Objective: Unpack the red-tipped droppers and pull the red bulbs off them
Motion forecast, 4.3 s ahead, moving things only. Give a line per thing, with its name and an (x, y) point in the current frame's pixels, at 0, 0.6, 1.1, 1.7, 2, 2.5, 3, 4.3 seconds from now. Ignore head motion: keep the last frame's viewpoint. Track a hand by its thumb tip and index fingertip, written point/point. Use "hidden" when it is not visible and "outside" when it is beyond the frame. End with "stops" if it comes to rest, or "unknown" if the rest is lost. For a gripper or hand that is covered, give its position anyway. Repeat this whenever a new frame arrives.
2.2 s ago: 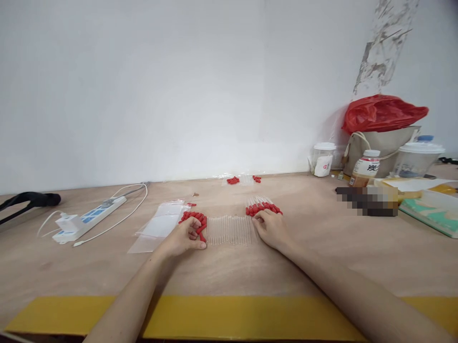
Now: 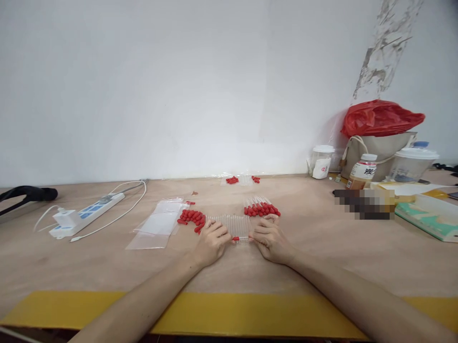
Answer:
red rubber bulb: (235, 239) (187, 224) (192, 229) hidden hidden hidden hidden hidden
clear glass dropper tube: (245, 239) (257, 221) (250, 230) hidden hidden hidden hidden hidden
red rubber bulb: hidden hidden hidden hidden hidden (231, 209) (234, 231) (187, 223)
clear glass dropper tube: hidden hidden hidden hidden hidden (236, 200) (245, 229) (260, 220)
left hand: (230, 237)/(231, 242) (189, 229)/(193, 227) (191, 232)/(186, 228) (235, 216)/(233, 216) (255, 208)/(247, 215) (230, 212)/(226, 219) (228, 234)/(227, 235) (198, 223)/(201, 223)
right hand: (251, 238)/(252, 243) (264, 225)/(259, 223) (247, 229)/(253, 228) (267, 225)/(262, 221) (270, 223)/(265, 222) (266, 220)/(262, 219) (250, 234)/(244, 224) (267, 220)/(261, 221)

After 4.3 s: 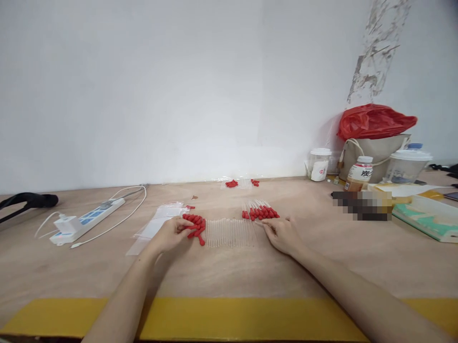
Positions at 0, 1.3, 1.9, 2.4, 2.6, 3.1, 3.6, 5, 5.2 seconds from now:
red rubber bulb: hidden (246, 214) (234, 223) (237, 239) (236, 241) (238, 243) (174, 229) hidden hidden
clear glass dropper tube: hidden (246, 205) (244, 212) (249, 239) (248, 241) (247, 243) (265, 222) hidden hidden
left hand: (198, 227)/(202, 227) (253, 217)/(244, 218) (232, 227)/(232, 228) (231, 243)/(233, 239) (238, 244)/(239, 237) (232, 243)/(234, 248) (179, 230)/(177, 230) (243, 212)/(238, 219) (247, 212)/(242, 214)
right hand: (267, 223)/(261, 225) (264, 228)/(263, 228) (261, 229)/(258, 213) (253, 239)/(245, 235) (252, 241)/(246, 240) (255, 241)/(249, 245) (272, 224)/(267, 222) (265, 229)/(259, 227) (266, 229)/(260, 226)

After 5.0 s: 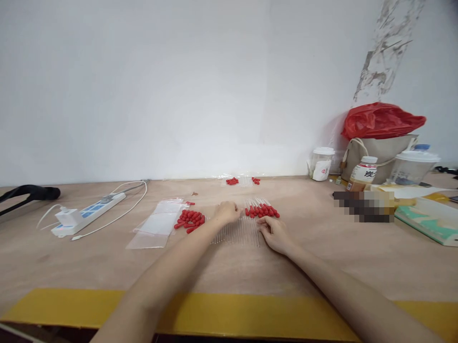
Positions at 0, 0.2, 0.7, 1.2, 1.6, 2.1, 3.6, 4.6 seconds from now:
red rubber bulb: hidden hidden (230, 204) (213, 227) (228, 236) (196, 221) hidden hidden
clear glass dropper tube: hidden hidden (235, 198) (229, 225) (241, 236) (268, 217) hidden hidden
left hand: (242, 210)/(237, 216) (246, 210)/(241, 212) (229, 207)/(228, 207) (214, 228)/(217, 228) (227, 239)/(229, 238) (201, 222)/(206, 223) (215, 214)/(210, 219) (231, 225)/(228, 225)
right hand: (264, 228)/(258, 225) (265, 227)/(259, 224) (265, 225)/(260, 222) (265, 223)/(258, 219) (245, 241)/(241, 235) (270, 219)/(269, 226) (264, 221)/(260, 223) (257, 224)/(258, 204)

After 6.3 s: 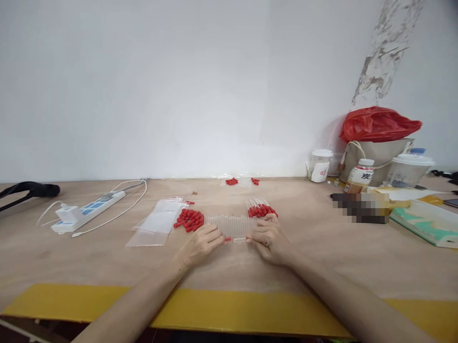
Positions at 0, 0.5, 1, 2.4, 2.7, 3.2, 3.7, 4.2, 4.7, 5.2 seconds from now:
red rubber bulb: (227, 240) (175, 218) (178, 219) hidden hidden hidden hidden hidden hidden hidden
clear glass dropper tube: (242, 240) (262, 220) (261, 222) hidden hidden hidden hidden hidden hidden hidden
red rubber bulb: hidden hidden hidden (257, 209) (242, 229) (242, 239) (268, 221) (269, 220) (267, 223) (266, 224)
clear glass dropper tube: hidden hidden hidden (243, 205) (231, 229) (234, 239) (217, 224) (212, 219) (214, 226) hidden
left hand: (220, 239)/(220, 243) (178, 218)/(178, 215) (182, 214)/(178, 214) (205, 222)/(208, 218) (232, 230)/(232, 229) (232, 241)/(233, 241) (216, 227)/(218, 229) (205, 225)/(215, 221) (216, 230)/(217, 233) (211, 241)/(217, 220)
right hand: (254, 236)/(256, 244) (272, 224)/(267, 224) (268, 227)/(265, 225) (260, 210)/(255, 211) (251, 229)/(245, 229) (247, 240)/(245, 242) (268, 223)/(264, 225) (271, 222)/(271, 221) (267, 219)/(266, 223) (268, 206)/(271, 205)

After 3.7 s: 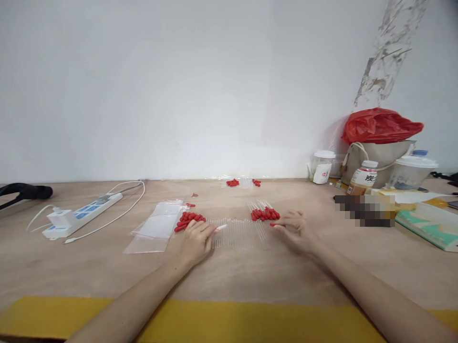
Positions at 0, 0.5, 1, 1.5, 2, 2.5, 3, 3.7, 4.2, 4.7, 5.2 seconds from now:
red rubber bulb: hidden hidden hidden hidden (273, 211) (255, 233) (253, 236) (283, 217) (275, 224) stops
clear glass dropper tube: hidden hidden hidden hidden (266, 204) (245, 234) (244, 236) (217, 210) (220, 223) (220, 232) hidden
left hand: (219, 231)/(221, 233) (207, 229)/(218, 225) (219, 234)/(220, 237) (214, 246)/(219, 224) (224, 248)/(228, 232) (238, 236)/(242, 230) (240, 237)/(244, 234) (208, 221)/(217, 211) (218, 228)/(222, 232) (227, 240)/(228, 235) (230, 242)/(229, 236)
right hand: (273, 227)/(269, 229) (275, 225)/(275, 225) (271, 222)/(270, 226) (272, 208)/(274, 207) (271, 207)/(272, 213) (262, 234)/(261, 235) (256, 236)/(254, 236) (283, 219)/(275, 215) (276, 225)/(277, 226) (275, 224)/(271, 225) (280, 215)/(281, 211)

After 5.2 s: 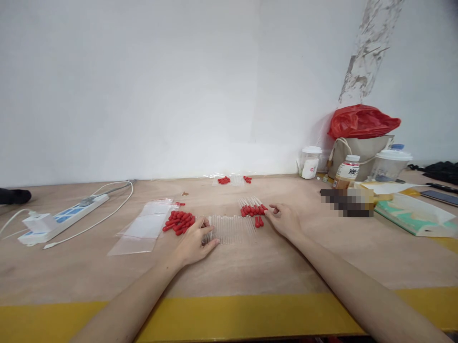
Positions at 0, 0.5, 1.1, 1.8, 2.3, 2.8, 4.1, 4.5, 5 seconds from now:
red rubber bulb: (266, 209) (265, 206) (238, 230) (238, 236) (269, 214) (263, 220) (261, 222) hidden hidden
clear glass dropper tube: (260, 202) (257, 199) (227, 230) (230, 236) (209, 223) (212, 222) hidden hidden hidden
red-tipped glass dropper: hidden hidden hidden hidden hidden hidden (266, 207) (239, 222) (235, 234)
left hand: (217, 240)/(217, 234) (211, 226)/(212, 218) (226, 231)/(228, 227) (226, 235)/(226, 236) (206, 225)/(208, 226) (208, 224)/(217, 223) (214, 245)/(222, 230) (219, 231)/(221, 213) (227, 235)/(227, 235)
right hand: (268, 211)/(269, 207) (269, 206)/(267, 208) (247, 230)/(242, 230) (244, 235)/(243, 237) (265, 217)/(260, 216) (260, 217)/(260, 216) (270, 210)/(269, 211) (253, 224)/(246, 222) (240, 236)/(240, 234)

